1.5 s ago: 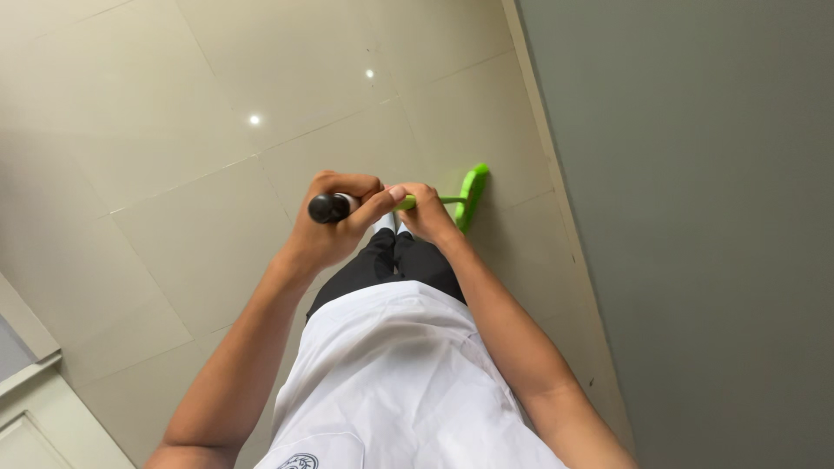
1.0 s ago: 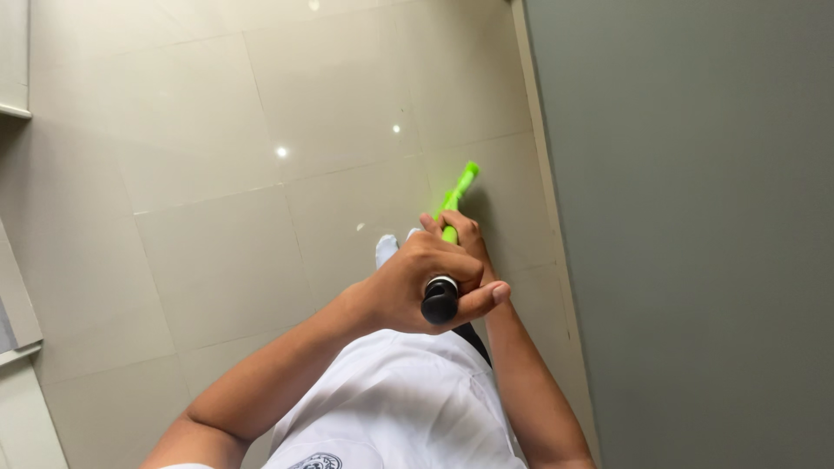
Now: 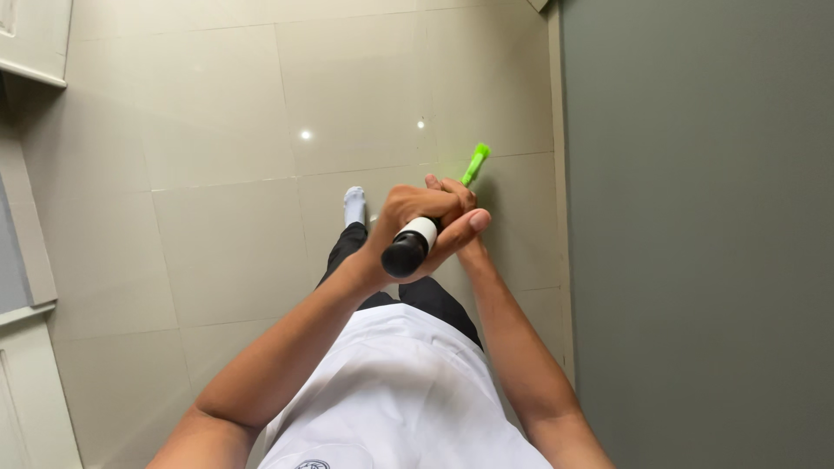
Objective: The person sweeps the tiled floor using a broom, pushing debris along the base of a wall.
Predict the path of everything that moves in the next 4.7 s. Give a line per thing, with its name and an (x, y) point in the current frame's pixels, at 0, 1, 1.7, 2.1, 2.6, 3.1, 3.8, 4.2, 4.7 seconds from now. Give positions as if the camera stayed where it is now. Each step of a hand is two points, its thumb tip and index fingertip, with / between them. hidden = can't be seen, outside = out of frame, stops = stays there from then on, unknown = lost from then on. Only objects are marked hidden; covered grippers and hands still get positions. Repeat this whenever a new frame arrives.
green broom: (450, 206) (433, 213) (395, 199) (358, 131) (315, 75) (325, 66) (354, 173) (348, 227) (360, 333)
left hand: (483, 214)/(438, 232) (431, 206)/(399, 203) (379, 220)/(342, 211) (327, 122)/(290, 105) (272, 21)/outside (286, 32)/(249, 9) (330, 156)/(296, 135) (302, 279)/(275, 245) (340, 348)/(313, 336)
right hand: (432, 179)/(447, 198) (432, 201)/(432, 228) (394, 182)/(395, 210) (363, 128)/(362, 154) (328, 86)/(326, 124) (340, 72)/(332, 105) (369, 163)/(358, 189) (355, 192)/(350, 222) (379, 305)/(373, 317)

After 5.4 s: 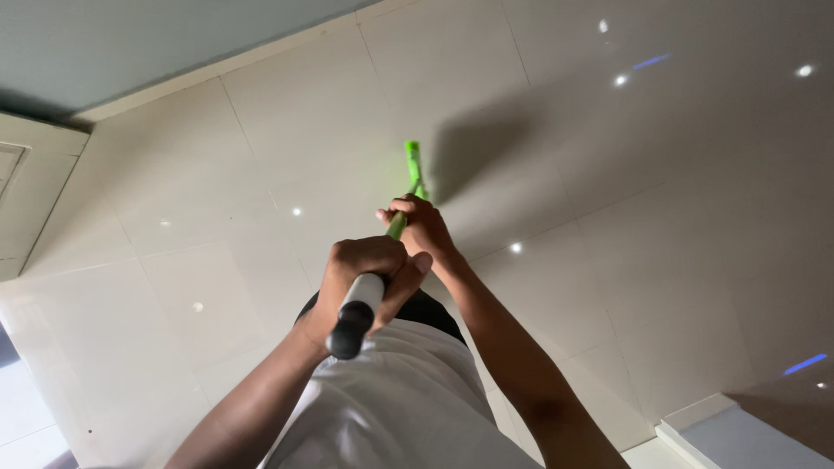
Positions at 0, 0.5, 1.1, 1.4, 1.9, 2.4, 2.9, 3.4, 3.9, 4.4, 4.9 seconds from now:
green broom: (397, 224) (346, 268) (263, 346) (302, 329) (164, 331) (228, 263) (166, 284) (213, 279) outside (62, 415) outside
left hand: (421, 264)/(386, 288) (319, 309)/(316, 322) (225, 434)/(224, 448) (240, 396)/(247, 409) (121, 386)/(119, 413) (158, 301)/(169, 318) (103, 331)/(95, 358) (135, 309)/(131, 331) outside outside outside
right hand: (380, 214)/(395, 221) (343, 252)/(360, 256) (280, 317)/(305, 315) (322, 300)/(344, 300) (191, 314)/(217, 295) (259, 266)/(272, 247) (186, 280)/(226, 271) (239, 264)/(261, 270) (57, 343)/(91, 348) (132, 369)/(154, 376) (83, 441)/(120, 447)

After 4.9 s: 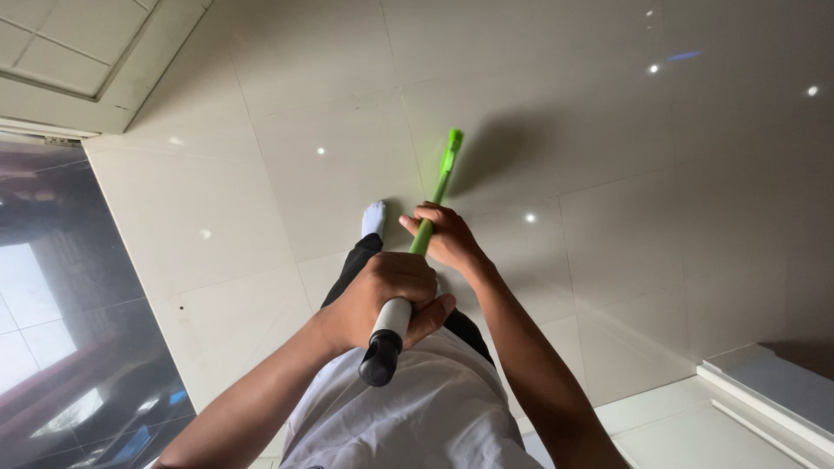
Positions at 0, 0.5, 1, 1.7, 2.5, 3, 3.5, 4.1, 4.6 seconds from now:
green broom: (424, 232) (488, 306) (537, 375) (494, 393) (557, 434) (642, 431) (679, 429) (661, 425) (695, 461)
left hand: (443, 301)/(409, 312) (517, 364)/(492, 379) outside outside outside outside outside outside outside
right hand: (402, 216)/(428, 232) (458, 277)/(469, 286) (497, 328)/(512, 338) (459, 355)/(470, 353) (521, 370)/(526, 376) (582, 385)/(594, 390) (612, 371)/(617, 381) (609, 381)/(613, 388) (621, 396)/(622, 408)

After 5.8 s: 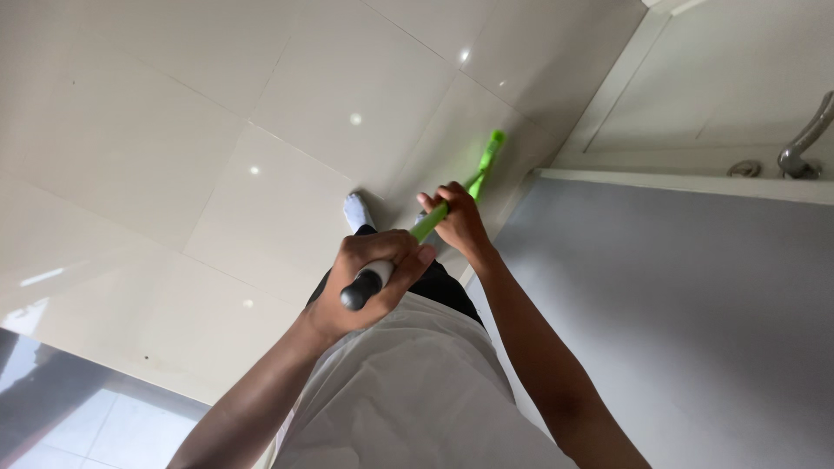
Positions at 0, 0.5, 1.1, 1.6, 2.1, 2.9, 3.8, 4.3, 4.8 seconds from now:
green broom: (434, 216) (412, 237) (490, 235) (406, 163) (471, 59) outside outside outside outside
left hand: (423, 258)/(403, 277) (476, 287)/(457, 312) (500, 280)/(480, 313) (465, 192)/(444, 224) (467, 46)/(457, 82) outside outside outside outside
right hand: (421, 197)/(440, 213) (383, 216)/(400, 228) (467, 212)/(483, 216) (382, 163)/(404, 166) (455, 75)/(478, 77) outside outside outside outside

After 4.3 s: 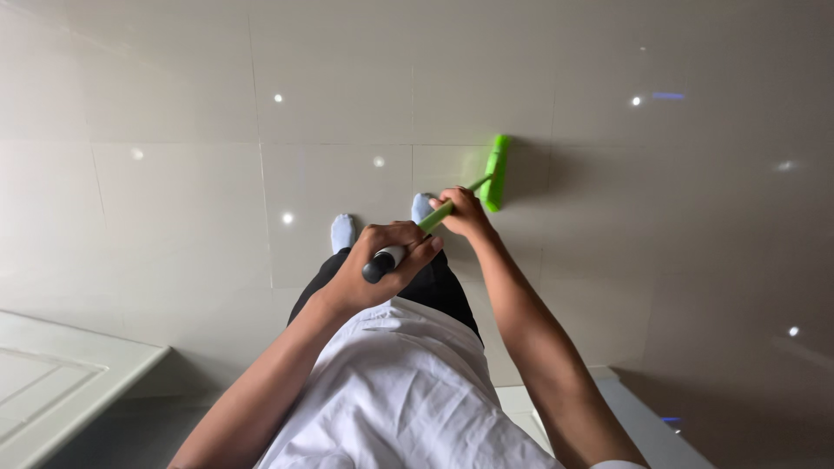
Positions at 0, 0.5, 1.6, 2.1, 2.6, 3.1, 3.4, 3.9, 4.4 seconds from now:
green broom: (439, 214) (506, 181) (328, 92) (214, 131) (264, 161) (187, 123) (272, 169) (255, 147) outside
left hand: (435, 247)/(423, 260) (622, 264)/(580, 288) (275, 82)/(296, 118) (75, 150)/(43, 192) (171, 138)/(140, 167) (118, 177)/(52, 197) (186, 181)/(145, 196) (161, 116)/(129, 145) outside
right hand: (431, 201)/(446, 213) (456, 172)/(470, 182) (331, 94)/(346, 99) (250, 142)/(280, 153) (293, 166)/(313, 183) (215, 117)/(246, 135) (298, 171)/(323, 189) (284, 158)/(302, 170) (85, 27)/(115, 46)

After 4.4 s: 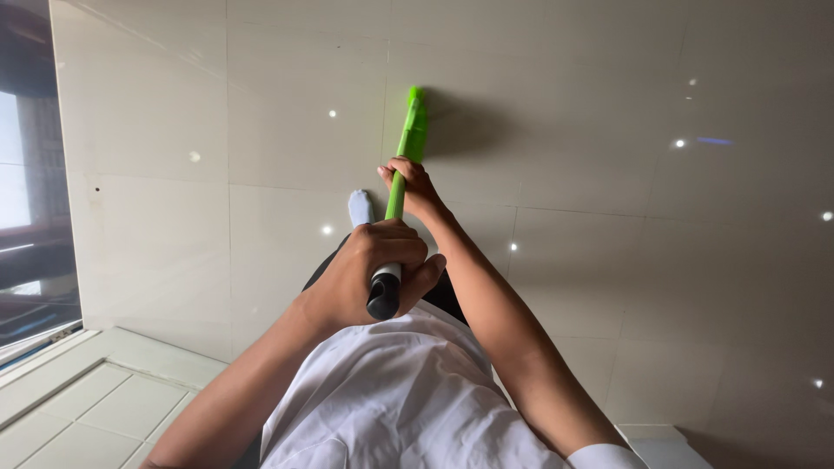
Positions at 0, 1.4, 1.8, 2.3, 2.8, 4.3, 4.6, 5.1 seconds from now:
green broom: (396, 193) (335, 261) (389, 301) (329, 227) (218, 131) (351, 150) (343, 116) (296, 79)
left hand: (435, 268)/(407, 281) (314, 373)/(255, 381) (356, 334)/(318, 344) (270, 267)/(222, 276) (72, 206)/outside (276, 123)/(261, 142) (273, 61)/(244, 97) (194, 35)/(200, 86)
right hand: (379, 169)/(393, 180) (333, 225)/(356, 240) (387, 283)/(404, 285) (347, 206)/(358, 219) (263, 117)/(281, 138) (368, 162)/(383, 174) (356, 134)/(373, 146) (328, 95)/(341, 89)

